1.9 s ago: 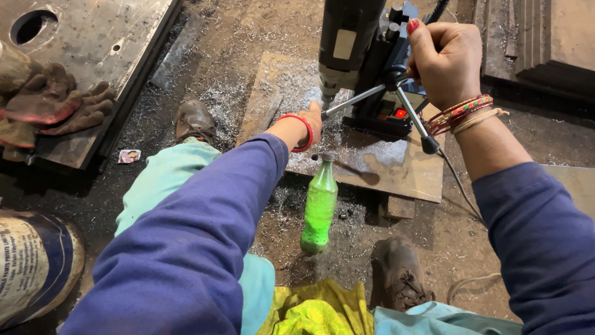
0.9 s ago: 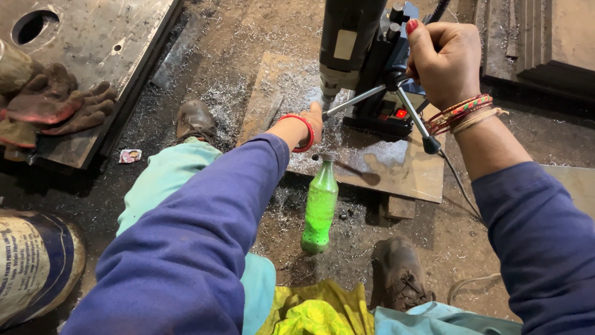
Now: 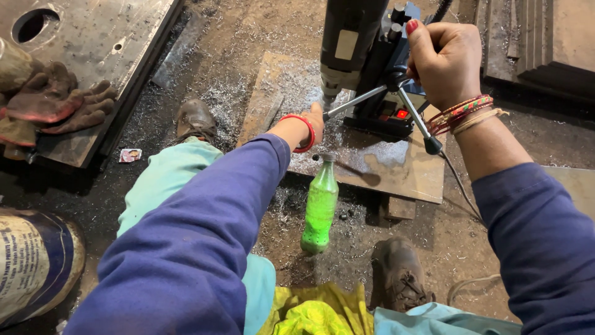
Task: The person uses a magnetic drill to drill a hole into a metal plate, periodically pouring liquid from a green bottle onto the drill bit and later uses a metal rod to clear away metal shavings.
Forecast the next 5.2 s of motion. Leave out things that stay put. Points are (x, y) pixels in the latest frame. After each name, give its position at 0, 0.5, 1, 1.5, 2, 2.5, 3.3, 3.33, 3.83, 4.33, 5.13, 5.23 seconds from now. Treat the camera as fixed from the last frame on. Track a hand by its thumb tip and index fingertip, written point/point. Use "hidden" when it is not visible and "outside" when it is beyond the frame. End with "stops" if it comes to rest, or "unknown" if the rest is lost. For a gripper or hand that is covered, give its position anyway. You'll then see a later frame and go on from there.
three-spoke drill feed handle: (395, 80) (396, 80) (399, 81) (406, 83) (395, 87) (407, 87) (420, 81) (417, 74) (411, 59) (391, 69) (394, 64) (395, 63)
left hand: (312, 137)/(311, 113) (313, 134)/(312, 116) (315, 136)/(313, 115) (334, 134)/(326, 123) (341, 134)/(332, 128) (327, 122)/(322, 113) (465, 61)/(472, 25) (475, 61)/(482, 26) (514, 75)/(523, 54) (438, 143)/(437, 141) (400, 137)/(395, 100) (402, 134)/(394, 100)
right hand: (410, 22)/(413, 63) (412, 21)/(414, 63) (413, 21)/(415, 65) (402, 24)/(409, 60) (367, 38)/(379, 56) (459, 48)/(443, 81) (457, 122)/(440, 142) (451, 123)/(438, 142) (507, 107)/(481, 112) (491, 44)/(516, 27) (421, 100)/(427, 104) (422, 101)/(428, 105)

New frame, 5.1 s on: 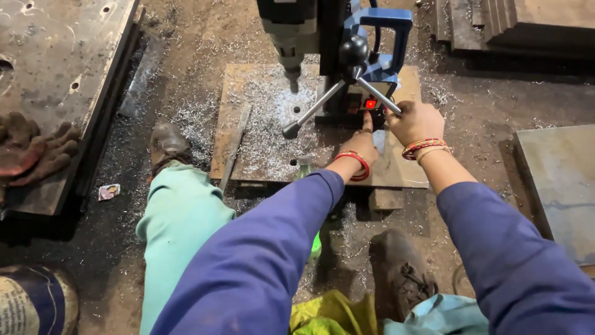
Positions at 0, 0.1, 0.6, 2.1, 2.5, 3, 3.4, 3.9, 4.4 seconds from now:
three-spoke drill feed handle: (353, 74) (354, 74) (357, 77) (374, 79) stops
long flat metal file: (236, 146) (236, 146) (236, 146) (249, 146) (262, 158) (251, 161) (302, 165) (307, 157) (306, 141)
left hand: (374, 149)/(364, 110) (378, 145)/(366, 109) (381, 112)/(402, 127) (242, 188)/(239, 192) (255, 209)/(253, 214) (252, 207)/(250, 213) (280, 210)/(279, 215) (281, 207)/(281, 212) (292, 186)/(290, 183)
right hand: (387, 110)/(395, 113) (388, 111)/(396, 113) (393, 112)/(401, 117) (402, 120)/(411, 125) stops

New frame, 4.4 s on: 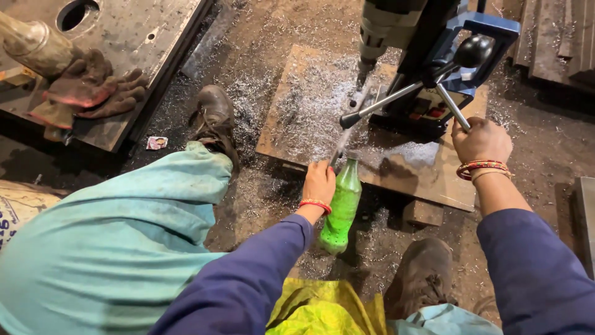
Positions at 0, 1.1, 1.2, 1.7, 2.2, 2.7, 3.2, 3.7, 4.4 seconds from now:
three-spoke drill feed handle: (431, 79) (429, 81) (433, 83) (447, 86) (448, 89) (449, 85) (445, 84) (426, 72) (428, 74)
long flat metal file: (351, 127) (357, 97) (359, 98) (309, 96) (306, 124) (320, 132) (301, 91) (325, 116) (298, 95)
left hand: (330, 167)/(328, 164) (333, 134)/(332, 132) (331, 132)/(330, 131) (307, 139)/(302, 138) (294, 164)/(288, 164) (299, 169)/(296, 167) (286, 138)/(282, 138) (300, 142)/(297, 141) (269, 123)/(266, 119)
right hand: (456, 124)/(462, 130) (449, 123)/(456, 135) (454, 125)/(460, 138) (467, 133)/(474, 140) (467, 134)/(475, 142) (469, 133)/(476, 141) (466, 128)/(472, 137) (452, 118)/(458, 123) (453, 119)/(459, 123)

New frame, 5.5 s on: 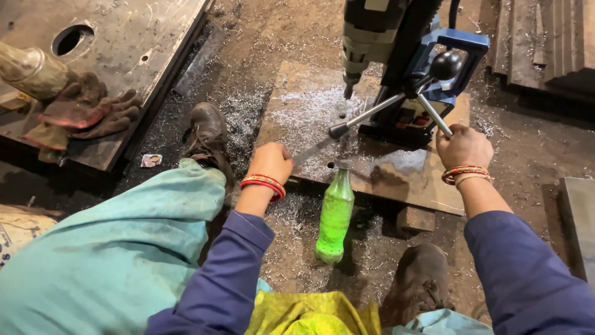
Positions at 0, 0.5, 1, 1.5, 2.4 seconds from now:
three-spoke drill feed handle: (415, 89) (415, 89) (408, 86) (389, 69) (448, 101)
long flat metal file: (321, 146) (309, 118) (247, 130) (266, 125) (285, 160)
left hand: (289, 159)/(287, 158) (284, 148)/(279, 145) (258, 171)/(252, 166) (256, 178)/(254, 167) (238, 127)/(239, 111)
right hand: (440, 132)/(447, 135) (442, 132)/(446, 134) (436, 129)/(441, 128) (427, 118)/(430, 119) (473, 154)/(483, 157)

